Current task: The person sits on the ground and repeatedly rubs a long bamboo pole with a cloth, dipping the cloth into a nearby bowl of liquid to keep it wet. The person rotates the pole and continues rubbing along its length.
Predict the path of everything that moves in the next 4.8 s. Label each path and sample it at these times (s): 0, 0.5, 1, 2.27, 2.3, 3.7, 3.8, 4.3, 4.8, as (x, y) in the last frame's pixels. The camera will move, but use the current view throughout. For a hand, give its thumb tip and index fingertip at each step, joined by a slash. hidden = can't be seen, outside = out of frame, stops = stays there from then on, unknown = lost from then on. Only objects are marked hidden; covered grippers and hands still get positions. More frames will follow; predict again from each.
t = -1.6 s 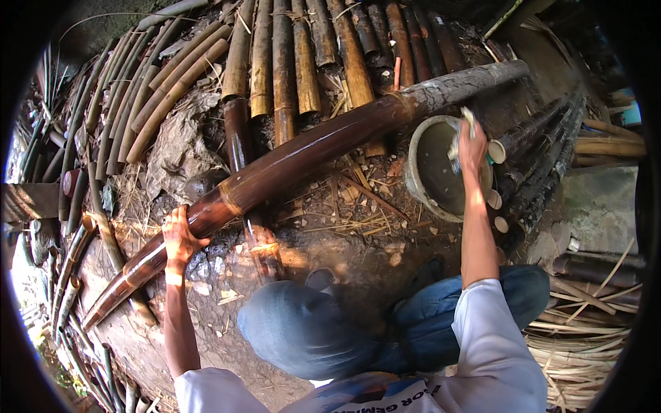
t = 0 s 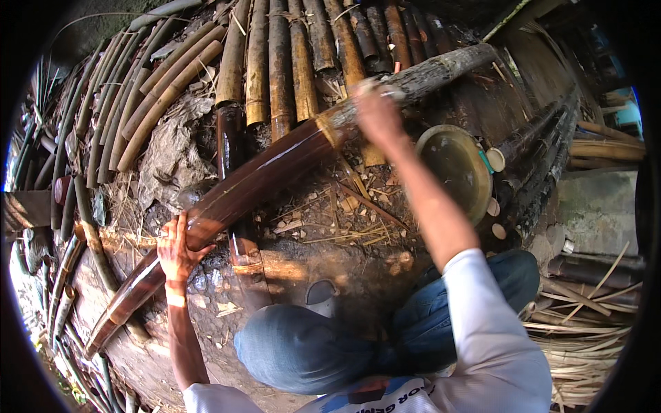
long dark brown bamboo pole: (274, 170) (249, 178) (254, 176) (203, 223) (202, 224) (267, 177) (236, 193) (250, 197) (264, 195)
small pale scrubbing cloth: (374, 91) (365, 72) (388, 64) (424, 88) (421, 88) (367, 97) (261, 154) (272, 152) (297, 142)
left hand: (210, 248)/(182, 211) (188, 260)/(159, 232) (187, 264)/(158, 234) (151, 279)/(157, 240) (149, 278)/(157, 239) (218, 231)/(197, 187) (218, 232)/(196, 186) (216, 241)/(187, 206) (206, 244)/(191, 222)
right hand: (345, 102)/(354, 97) (327, 93)/(332, 77) (356, 75)/(359, 70) (418, 85)/(420, 85) (418, 85)/(420, 85) (335, 110)/(342, 98) (263, 157)/(266, 139) (273, 159)/(277, 140) (292, 149)/(302, 143)

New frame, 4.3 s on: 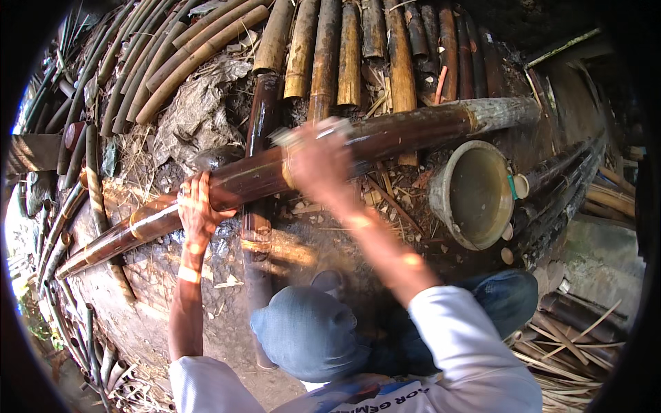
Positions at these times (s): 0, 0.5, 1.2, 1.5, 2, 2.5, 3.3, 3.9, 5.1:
long dark brown bamboo pole: (274, 171) (289, 172) (304, 160) (290, 157) (289, 164) (290, 172) (271, 173) (311, 158) (284, 174)
small pale scrubbing cloth: (308, 131) (335, 125) (253, 159) (445, 87) (443, 100) (416, 108) (297, 131) (258, 160) (315, 138)
left hand: (229, 211)/(205, 170) (218, 213)/(208, 188) (214, 218)/(196, 180) (210, 210)/(196, 184) (221, 222)/(201, 180) (226, 228)/(206, 186) (228, 223)/(204, 185) (226, 232)/(202, 195) (219, 231)/(197, 196)
right hand: (307, 138)/(314, 119) (329, 131)/(340, 128) (263, 172)/(259, 154) (421, 88)/(428, 80) (406, 93)/(417, 90) (388, 107)/(399, 102) (294, 142)/(306, 132) (267, 164)/(272, 154) (314, 146)/(320, 131)

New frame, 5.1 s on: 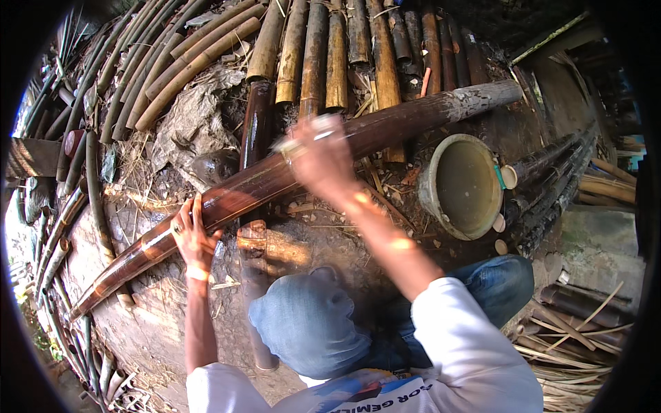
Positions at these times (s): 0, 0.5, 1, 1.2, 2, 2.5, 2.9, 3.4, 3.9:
long dark brown bamboo pole: (277, 174) (313, 153) (306, 153) (297, 160) (295, 157) (280, 165) (313, 151) (319, 162) (304, 163)
small pale scrubbing cloth: (305, 137) (255, 169) (257, 155) (426, 88) (474, 137) (434, 124) (386, 96) (392, 107) (343, 120)
left hand: (216, 231)/(194, 195) (205, 232)/(186, 202) (197, 232)/(178, 205) (198, 231)/(179, 208) (208, 223)/(181, 203) (234, 131)/(255, 133) (285, 149)/(276, 128) (281, 203)/(261, 161) (288, 210)/(267, 162)
right hand: (304, 144)/(310, 131) (275, 163)/(275, 148) (263, 164)/(262, 149) (394, 94)/(405, 82) (476, 127)/(473, 127) (425, 121)/(419, 128) (383, 104)/(390, 90) (386, 109)/(390, 103) (344, 127)/(347, 115)

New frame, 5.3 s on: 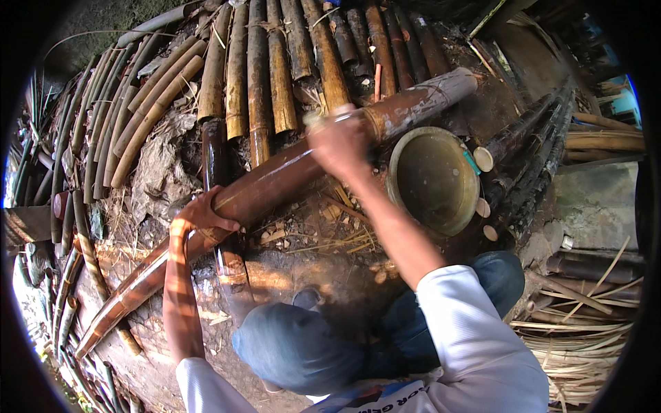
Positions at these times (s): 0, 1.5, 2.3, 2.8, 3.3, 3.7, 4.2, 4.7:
long dark brown bamboo pole: (263, 188) (267, 183) (234, 182) (239, 188) (251, 192) (248, 182) (237, 192) (232, 189)
small pale scrubbing cloth: (328, 117) (405, 89) (251, 157) (253, 155) (282, 145) (368, 85) (367, 84) (352, 96)
left hand: (236, 230)/(218, 189) (233, 231)/(219, 188) (237, 209)/(216, 170) (238, 217)/(217, 181) (232, 230)/(214, 194) (232, 226)/(204, 188) (234, 225)/(206, 188) (236, 219)/(201, 181)
right hand: (319, 129)/(329, 122) (382, 94)/(392, 97) (265, 158)/(261, 139) (271, 154)/(268, 141) (290, 143)/(289, 131) (351, 95)/(356, 82) (343, 95)/(349, 83) (335, 115)/(338, 102)

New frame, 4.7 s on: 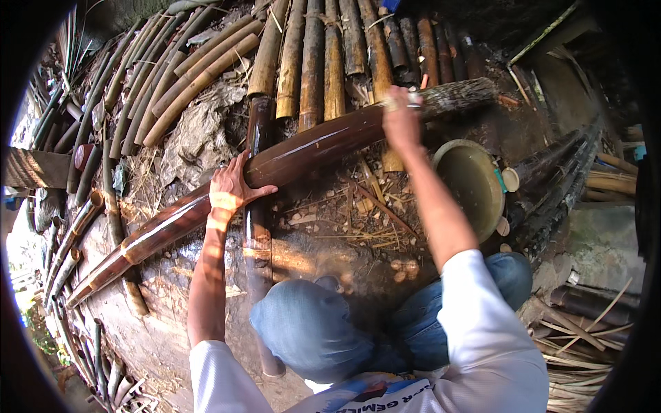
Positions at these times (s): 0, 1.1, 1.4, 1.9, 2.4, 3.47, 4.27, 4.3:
long dark brown bamboo pole: (274, 165) (253, 178) (263, 172) (196, 219) (200, 214) (275, 182) (275, 179) (282, 176)
small pale scrubbing cloth: (403, 99) (270, 153) (433, 88) (425, 89) (415, 92) (408, 104) (311, 139) (342, 129)
left hand: (273, 195)/(244, 152) (247, 158)/(242, 142) (281, 189)/(256, 155) (222, 205)/(215, 196) (166, 223)/(173, 220) (261, 216)/(243, 170) (258, 205)/(239, 174) (258, 205)/(239, 175)
right hand: (384, 113)/(388, 102) (274, 156)/(275, 139) (414, 86)/(427, 82) (413, 92)/(418, 83) (406, 93)/(414, 88) (389, 105)/(393, 116) (304, 156)/(305, 138) (335, 143)/(339, 127)

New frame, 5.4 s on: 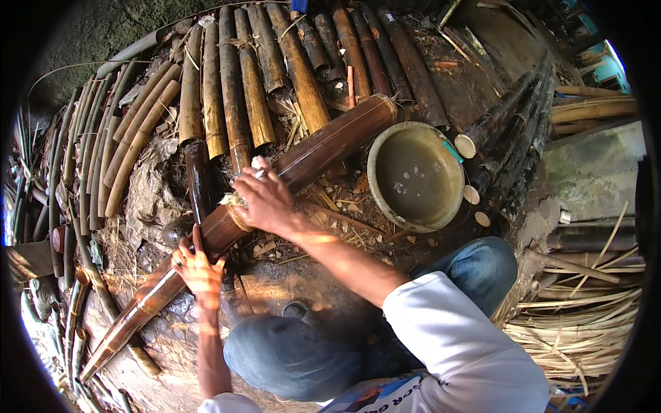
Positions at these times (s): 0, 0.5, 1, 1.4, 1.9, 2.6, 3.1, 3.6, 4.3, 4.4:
long dark brown bamboo pole: (227, 223) (235, 210) (233, 199) (225, 206) (223, 214) (233, 210) (232, 208) (231, 214) stops
small pale scrubbing cloth: (246, 182) (263, 155) (295, 121) (365, 84) (304, 124) (375, 88) (355, 99) (313, 127) (369, 99) (284, 139)
left hand: (219, 259)/(193, 229) (218, 247)/(191, 223) (215, 232)/(187, 216) (209, 248)/(184, 215) (213, 252)/(186, 217) (214, 248)/(184, 224) (213, 253)/(188, 213) (214, 251)/(186, 225) stops
right hand: (241, 200)/(247, 180) (261, 170)/(271, 162) (288, 136)/(300, 120) (337, 98)/(345, 83) (291, 137)/(292, 126) (340, 102)/(350, 89) (331, 112)/(340, 96) (297, 142)/(303, 129) (336, 115)/(346, 99) (282, 157)/(291, 140)

